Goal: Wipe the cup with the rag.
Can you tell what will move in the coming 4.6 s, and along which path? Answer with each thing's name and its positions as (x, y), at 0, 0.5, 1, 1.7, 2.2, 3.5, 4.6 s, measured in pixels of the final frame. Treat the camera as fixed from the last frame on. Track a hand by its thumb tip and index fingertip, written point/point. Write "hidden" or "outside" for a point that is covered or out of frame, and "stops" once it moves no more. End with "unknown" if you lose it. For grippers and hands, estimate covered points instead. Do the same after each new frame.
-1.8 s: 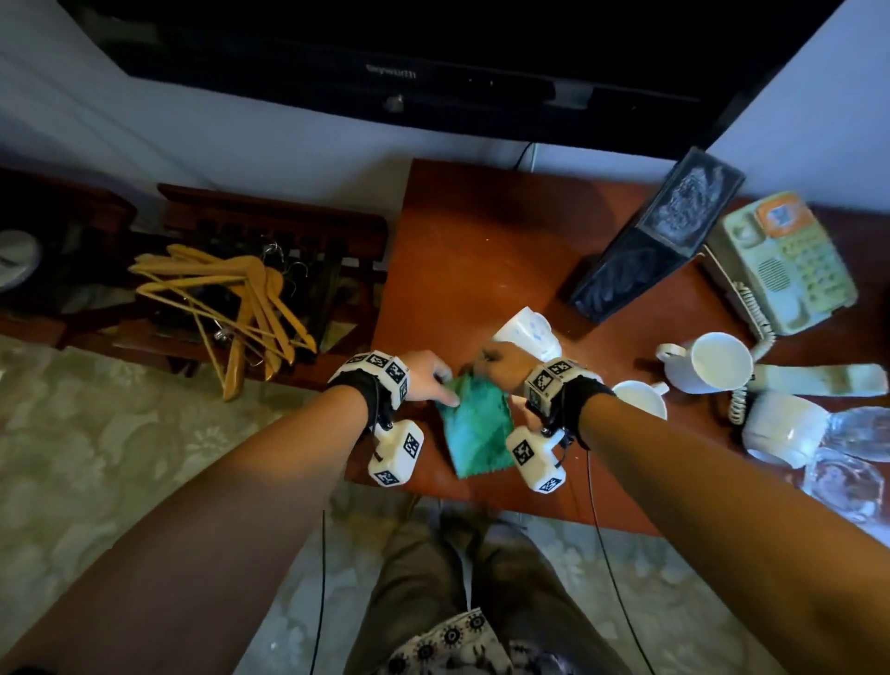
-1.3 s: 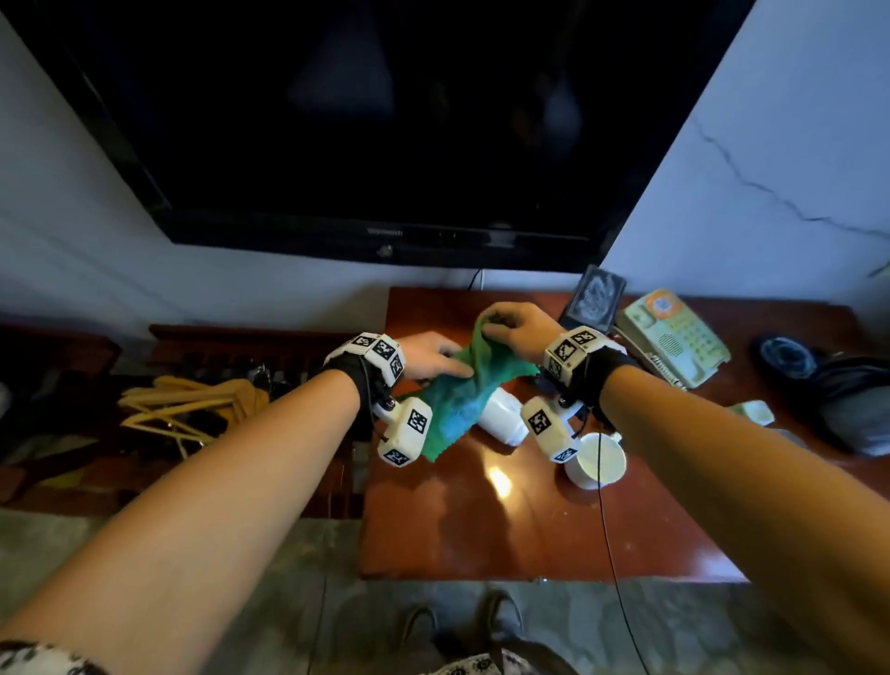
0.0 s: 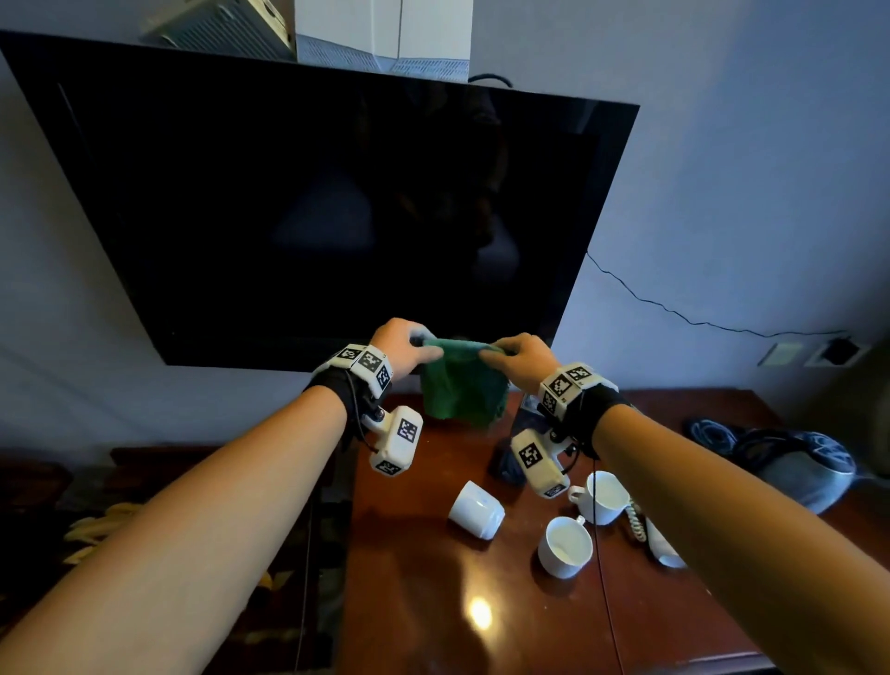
green rag: (463, 380) (457, 370) (448, 373) (543, 405) (591, 423) (543, 482) (486, 373)
tall white cup: (477, 511) (477, 511) (477, 511) (477, 511) (477, 511) (487, 502) (458, 387)
left hand: (441, 354)/(437, 352) (437, 335)/(428, 324) (438, 367)/(435, 365) (518, 386)/(518, 374) (567, 417)/(568, 407) (499, 526)/(460, 485) (469, 426)/(446, 369)
right hand: (478, 352)/(478, 356) (475, 363)/(482, 315) (463, 368)/(469, 364) (535, 395)/(543, 392) (587, 409)/(594, 402) (541, 485)/(528, 467) (480, 367)/(476, 350)

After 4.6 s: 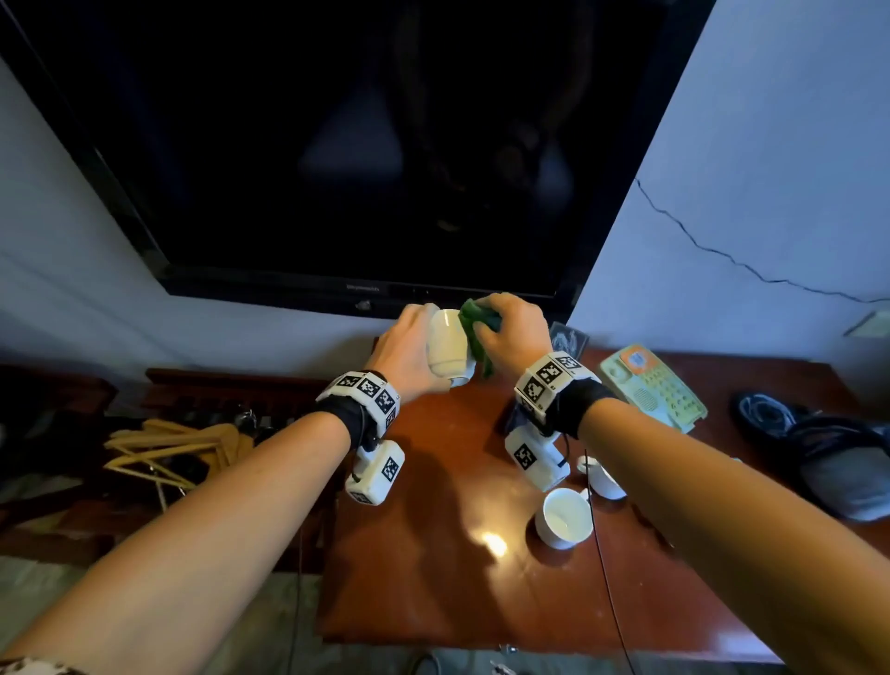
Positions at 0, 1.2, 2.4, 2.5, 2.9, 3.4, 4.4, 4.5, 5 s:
green rag: (478, 331) (493, 249) (498, 255) (500, 241) (500, 237) (501, 239) (537, 242) (535, 241) (471, 243)
tall white cup: (449, 344) (459, 260) (458, 225) (461, 228) (465, 233) (477, 242) (461, 214) (460, 216) (445, 209)
left hand: (459, 388)/(439, 321) (479, 304)/(452, 221) (471, 274)/(451, 190) (471, 280)/(454, 188) (482, 286)/(459, 203) (488, 289)/(471, 204) (482, 262)/(444, 184) (481, 264)/(442, 189) (464, 252)/(422, 185)
right hand: (477, 323)/(475, 302) (498, 233)/(493, 207) (498, 240)/(484, 214) (506, 226)/(493, 198) (499, 215)/(484, 189) (497, 227)/(479, 207) (545, 237)/(537, 204) (542, 236)/(536, 204) (471, 252)/(459, 229)

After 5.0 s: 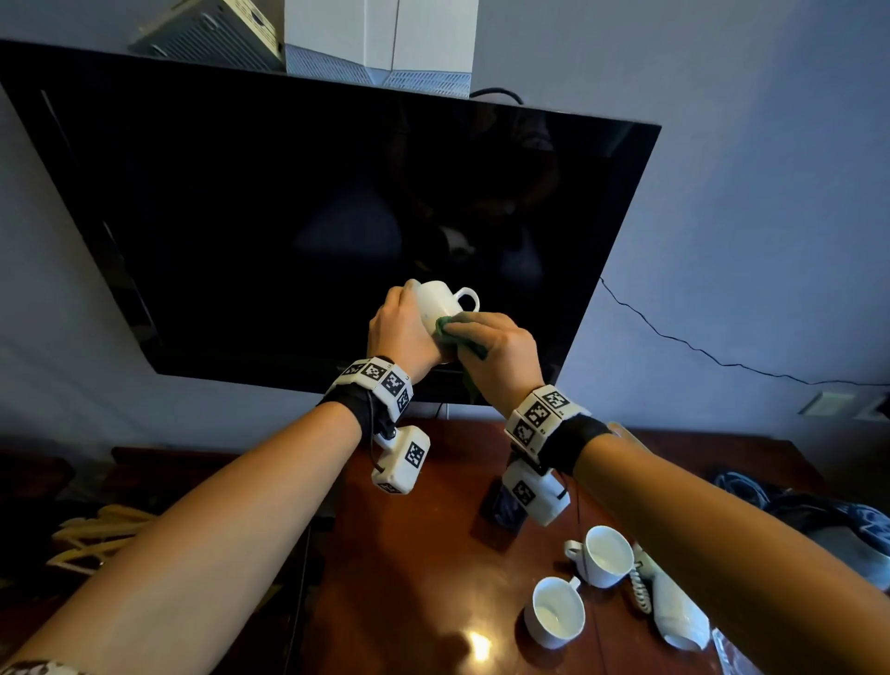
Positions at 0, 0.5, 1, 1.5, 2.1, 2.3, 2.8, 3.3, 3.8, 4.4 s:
green rag: (460, 338) (504, 327) (505, 345) (488, 325) (481, 339) (484, 339) (477, 345) (453, 347) (454, 344) (495, 346)
tall white cup: (438, 309) (445, 315) (459, 328) (451, 341) (450, 335) (451, 337) (443, 318) (436, 313) (431, 308) (459, 325)
left hand: (453, 344)/(416, 285) (459, 358)/(428, 288) (470, 371)/(438, 291) (465, 383)/(438, 307) (466, 377)/(443, 308) (472, 377)/(443, 310) (461, 356)/(429, 292) (446, 355)/(418, 290) (446, 346)/(410, 282) (473, 370)/(449, 284)
right hand: (461, 345)/(450, 326) (511, 319)/(508, 299) (492, 334)/(493, 327) (491, 316)/(488, 295) (477, 342)/(466, 324) (485, 337)/(474, 316) (469, 347)/(462, 325) (452, 359)/(439, 342) (454, 352)/(443, 334) (487, 337)/(486, 317)

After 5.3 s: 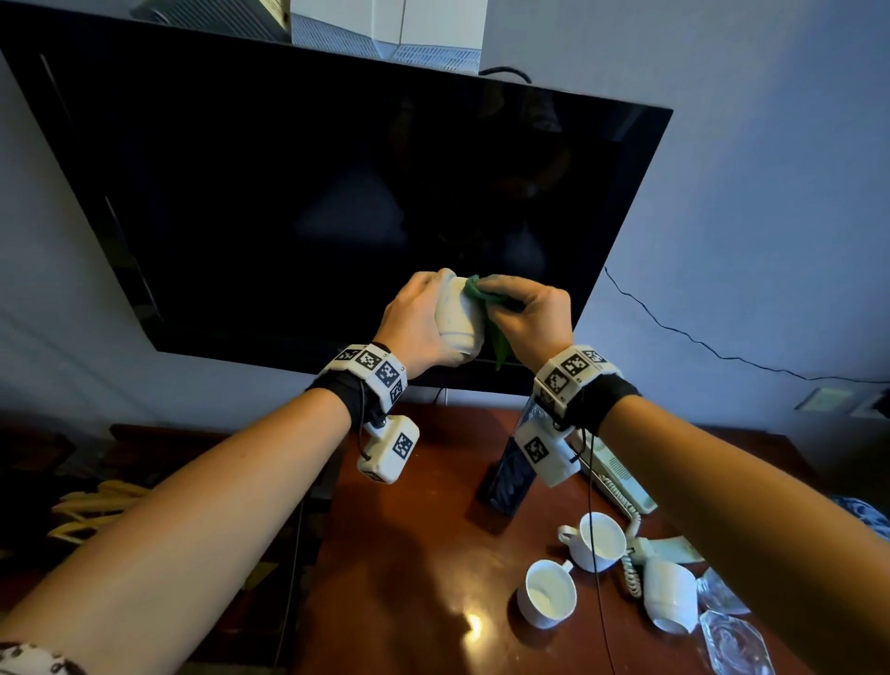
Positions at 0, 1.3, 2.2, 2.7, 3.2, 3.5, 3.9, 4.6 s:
green rag: (494, 313) (492, 300) (485, 301) (468, 316) (472, 318) (497, 328) (498, 310) (492, 326)
tall white cup: (460, 317) (472, 307) (451, 306) (445, 302) (449, 295) (465, 297) (470, 309) (478, 307)
left hand: (472, 356)/(450, 280) (483, 344)/(460, 269) (466, 351)/(437, 274) (462, 344)/(435, 282) (462, 335)/(434, 268) (473, 338)/(448, 264) (481, 347)/(462, 276) (487, 353)/(471, 287)
right hand: (493, 304)/(481, 285) (492, 304)/(482, 280) (487, 293)/(482, 267) (463, 322)/(455, 304) (460, 323)/(461, 306) (495, 315)/(495, 294) (500, 301)/(494, 278) (480, 333)/(478, 318)

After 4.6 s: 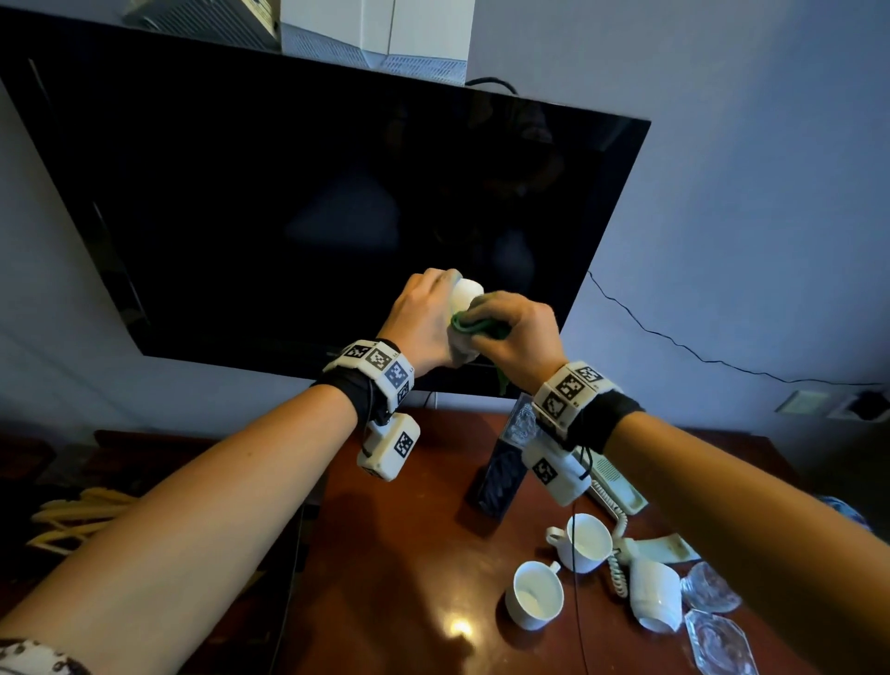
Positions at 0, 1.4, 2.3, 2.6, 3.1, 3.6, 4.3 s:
green rag: (478, 328) (506, 333) (501, 312) (499, 298) (470, 314) (459, 309) (403, 311)
tall white cup: (464, 310) (473, 309) (472, 316) (471, 307) (443, 304) (430, 312) (387, 297)
left hand: (473, 355)/(458, 290) (479, 353)/(455, 273) (483, 357)/(457, 286) (487, 340)/(459, 285) (465, 339)/(427, 284) (439, 353)/(413, 279) (396, 337)/(379, 277)
right hand: (466, 335)/(464, 321) (501, 323)/(496, 306) (503, 306)/(498, 282) (499, 299)/(492, 275) (467, 320)/(460, 300) (460, 299)/(455, 277) (398, 315)/(389, 299)

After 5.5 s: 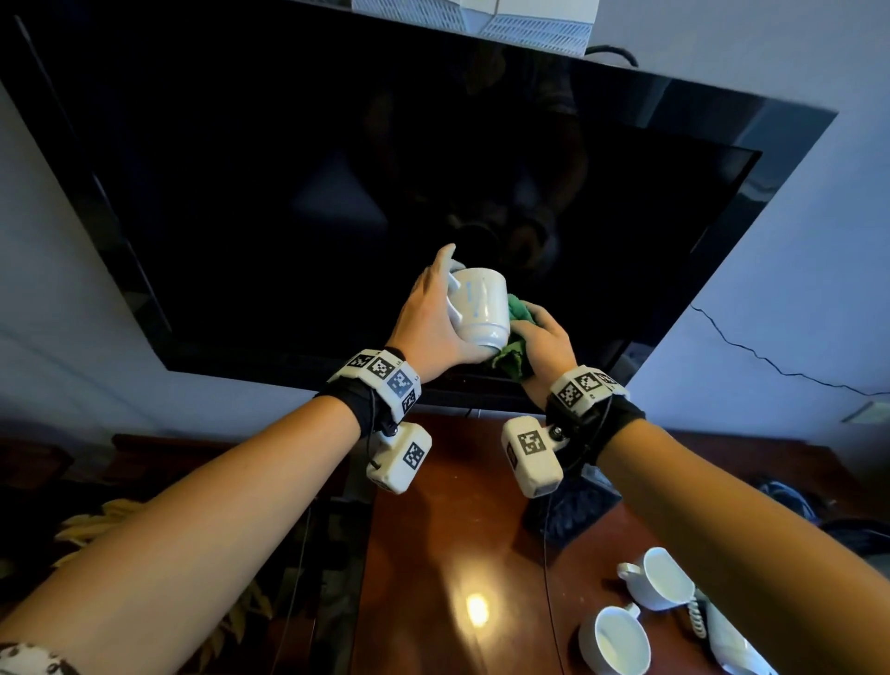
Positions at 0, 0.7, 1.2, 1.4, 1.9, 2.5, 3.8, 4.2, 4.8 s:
green rag: (515, 342) (492, 305) (484, 333) (494, 322) (491, 346) (497, 315) (516, 381) (507, 395) (497, 417)
tall white cup: (480, 308) (471, 324) (468, 306) (469, 325) (448, 308) (463, 333) (475, 364) (467, 417) (459, 423)
left hand: (494, 353)/(451, 250) (482, 362)/(463, 287) (476, 355)/(458, 286) (482, 363)/(458, 298) (472, 341)/(428, 279) (478, 376)/(451, 306) (465, 332)/(453, 351) (462, 373)/(461, 391) (477, 441)/(441, 412)
right hand: (505, 328)/(505, 305) (492, 303)/(478, 278) (470, 336)/(464, 323) (490, 324)/(480, 305) (491, 334)/(484, 309) (498, 305)/(494, 287) (507, 367)/(504, 352) (492, 399)/(488, 372) (475, 404)/(486, 396)

